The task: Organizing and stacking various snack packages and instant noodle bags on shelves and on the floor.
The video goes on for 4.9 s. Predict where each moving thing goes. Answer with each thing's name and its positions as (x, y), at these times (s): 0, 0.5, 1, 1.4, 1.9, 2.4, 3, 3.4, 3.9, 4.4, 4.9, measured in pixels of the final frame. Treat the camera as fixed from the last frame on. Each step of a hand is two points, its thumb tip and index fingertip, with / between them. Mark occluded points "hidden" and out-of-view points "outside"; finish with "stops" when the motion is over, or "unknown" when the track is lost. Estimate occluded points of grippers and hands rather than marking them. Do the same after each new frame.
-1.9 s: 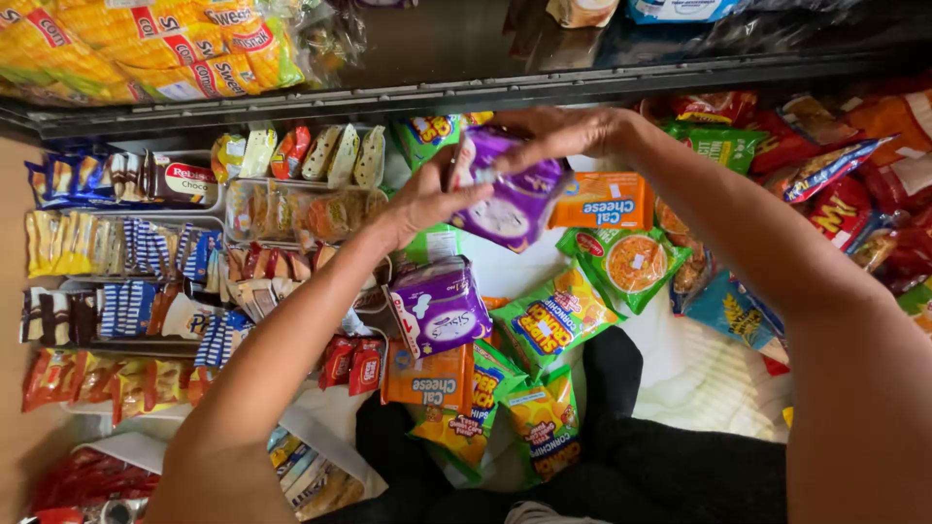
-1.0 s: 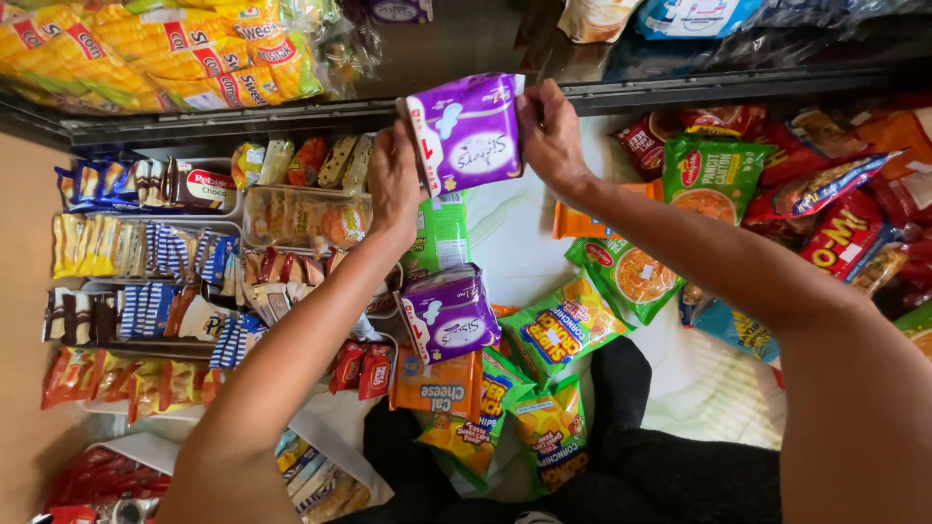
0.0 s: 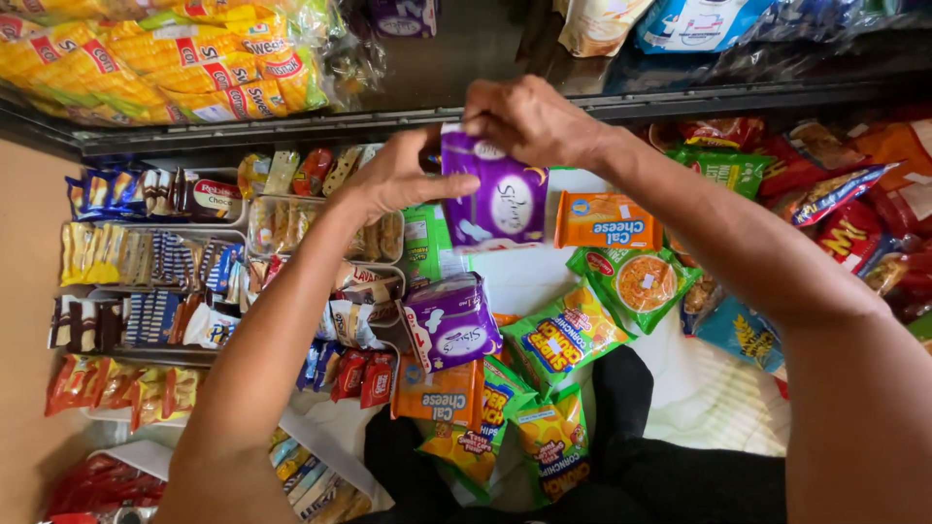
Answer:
purple Sisters pad pack: (495, 189) (467, 86) (459, 77) outside outside outside outside outside outside stops
purple Sisters pad pack: (451, 323) (451, 323) (451, 323) (451, 323) (451, 323) (451, 323) (451, 323) (451, 323) (451, 323) (435, 315) (421, 211)
left hand: (467, 175)/(462, 128) (430, 121)/(424, 94) (438, 106)/(421, 58) (410, 49)/outside (437, 35)/outside (442, 44)/outside (428, 30)/outside (425, 38)/outside (435, 142)/(431, 112) (453, 320)/(448, 292) (411, 157)/(441, 206)
right hand: (478, 121)/(477, 115) (485, 126)/(488, 93) (477, 106)/(491, 69) (446, 55)/outside (453, 49)/outside (446, 53)/outside (414, 35)/outside (430, 37)/outside (435, 118)/(417, 74) (473, 318)/(445, 268) (493, 227)/(447, 155)

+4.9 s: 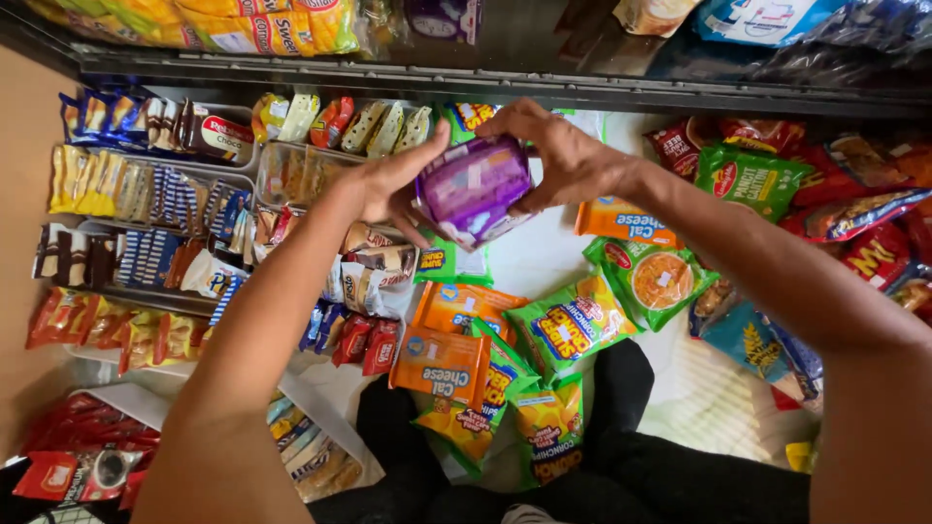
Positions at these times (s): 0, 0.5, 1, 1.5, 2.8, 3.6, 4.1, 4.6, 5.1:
purple Sisters pad pack: (473, 189) (503, 139) (480, 115) (473, 145) (483, 82) (452, 28) outside outside outside
left hand: (442, 130)/(462, 186) (488, 179)/(467, 95) (439, 85)/(447, 83) (407, 121)/(413, 125) (366, 127)/(403, 100) (447, 75)/(426, 54) (421, 50)/outside (410, 34)/outside (409, 12)/outside
right hand: (518, 214)/(480, 133) (523, 113)/(508, 114) (534, 78)/(512, 55) (533, 107)/(530, 110) (484, 150)/(564, 76) (483, 80)/(521, 1) (454, 59)/outside (442, 51)/outside (412, 2)/outside

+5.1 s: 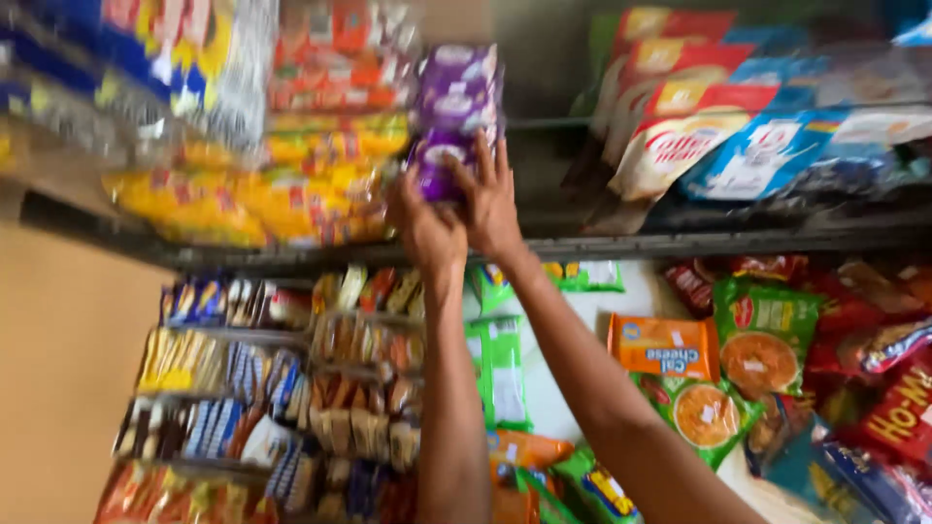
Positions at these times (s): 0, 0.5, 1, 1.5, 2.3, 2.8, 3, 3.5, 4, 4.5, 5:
purple Sisters pad pack: (449, 163) (454, 184) (452, 182) (446, 178) (446, 217) stops
green Super Crunch chips bag: (497, 373) (497, 373) (497, 373) (497, 373) (497, 373) (487, 390) (497, 382) (530, 353) (528, 343) (486, 308) (532, 320)
left hand: (439, 215)/(401, 184) (449, 229)/(430, 187) (450, 230)/(425, 189) (445, 232)/(421, 188) (452, 254)/(454, 239) (480, 325)/(477, 325) (502, 325)/(489, 304) (515, 342)/(512, 297) (492, 291)/(498, 294) (419, 306)/(437, 283) (433, 309)/(412, 289)
right hand: (443, 210)/(448, 153) (449, 225)/(455, 173) (453, 233)/(447, 185) (453, 234)/(451, 185) (476, 265)/(471, 259) (489, 329)/(498, 313) (508, 319)/(510, 316) (537, 291)/(537, 279) (556, 280)/(560, 300) (569, 303)/(561, 275) (579, 263)/(580, 262)

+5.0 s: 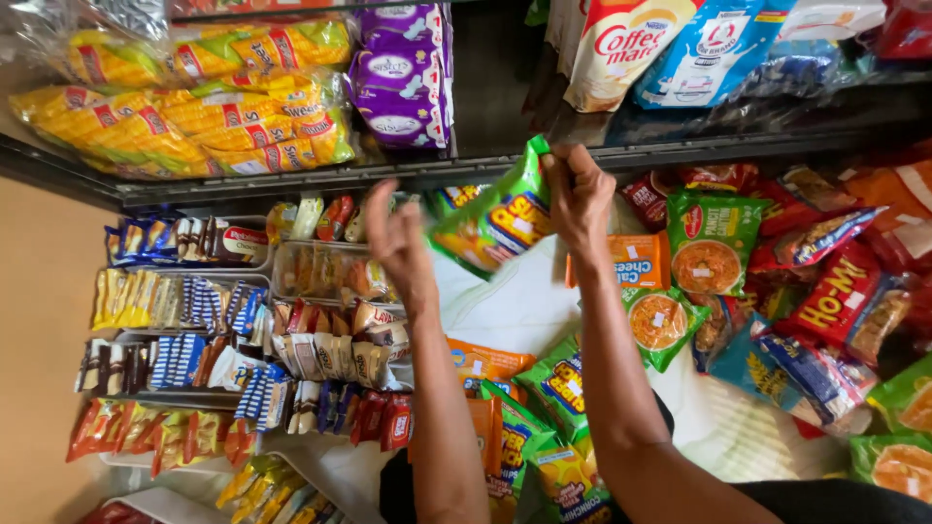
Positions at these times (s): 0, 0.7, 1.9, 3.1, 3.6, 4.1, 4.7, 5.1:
green Super Crunch chips bag: (495, 215) (550, 81) outside outside outside outside outside outside
left hand: (395, 216)/(370, 195) (518, 122)/(494, 94) (520, 56)/(498, 4) (505, 58)/outside (500, 70)/(479, 11) (508, 61)/(481, 9) (507, 61)/(476, 7) (501, 54)/(475, 13)
right hand: (548, 155)/(550, 155) (563, 143)/(610, 98) (532, 39)/(550, 29) (525, 5)/(531, 1) (511, 12)/outside (505, 26)/outside (498, 37)/outside (499, 40)/outside

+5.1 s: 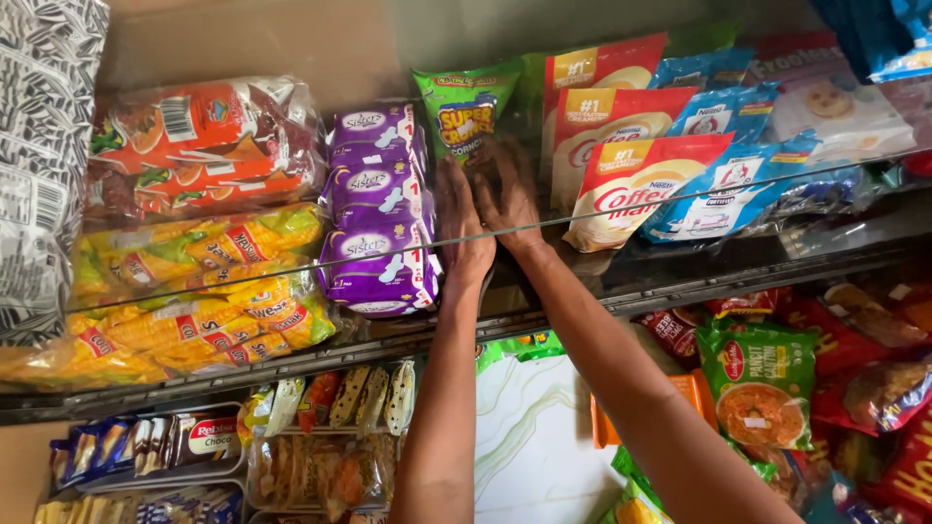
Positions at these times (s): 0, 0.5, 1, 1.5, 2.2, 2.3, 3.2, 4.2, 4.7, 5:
green Super Crunch chips bag: (497, 349) (497, 349) (497, 349) (497, 349) (497, 349) (451, 338) (489, 415) (484, 414) (484, 410) (441, 376)
left hand: (481, 191)/(450, 157) (477, 200)/(443, 157) (483, 207)/(448, 160) (489, 237)/(469, 188) (465, 365)/(465, 318) (461, 376)/(456, 330) (458, 357)/(428, 335) (448, 339)/(451, 341) (483, 372)/(481, 343) (425, 346)/(408, 319)
right hand: (478, 180)/(491, 138) (483, 181)/(490, 140) (492, 186)/(486, 161) (490, 224)/(485, 195) (483, 338)/(475, 301) (484, 346)/(476, 298) (476, 350)/(488, 320) (489, 323)/(485, 336) (513, 293)/(499, 314) (491, 358)/(490, 321)

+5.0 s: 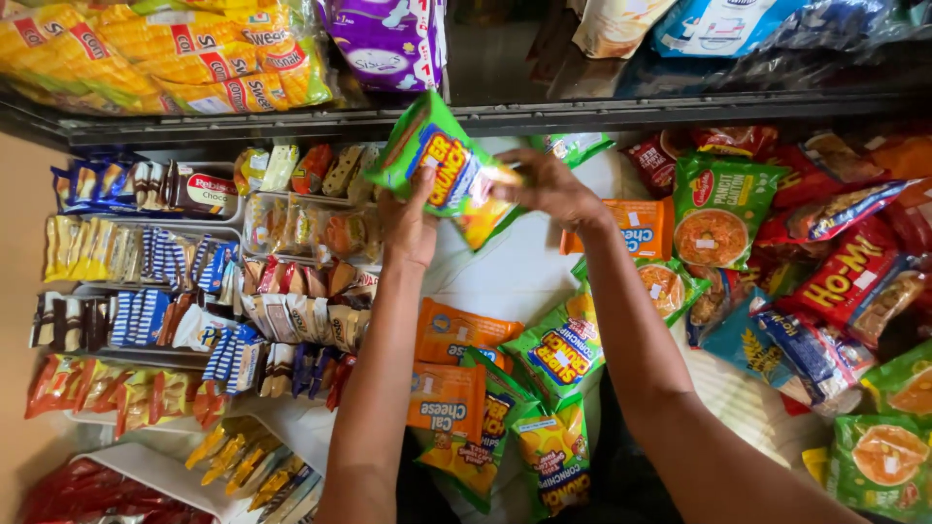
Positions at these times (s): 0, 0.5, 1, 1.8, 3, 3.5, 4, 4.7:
green Super Crunch chips bag: (449, 169) (483, 186) (467, 201) (546, 15) outside outside outside outside
left hand: (428, 173)/(412, 150) (424, 162)/(422, 171) (438, 152)/(428, 158) (505, 71)/(468, 4) outside outside (519, 1)/outside (485, 164)/(494, 130)
right hand: (494, 194)/(496, 163) (549, 119)/(556, 154) (505, 173)/(512, 124) (546, 65)/(562, 21) outside outside outside (501, 140)/(494, 126)

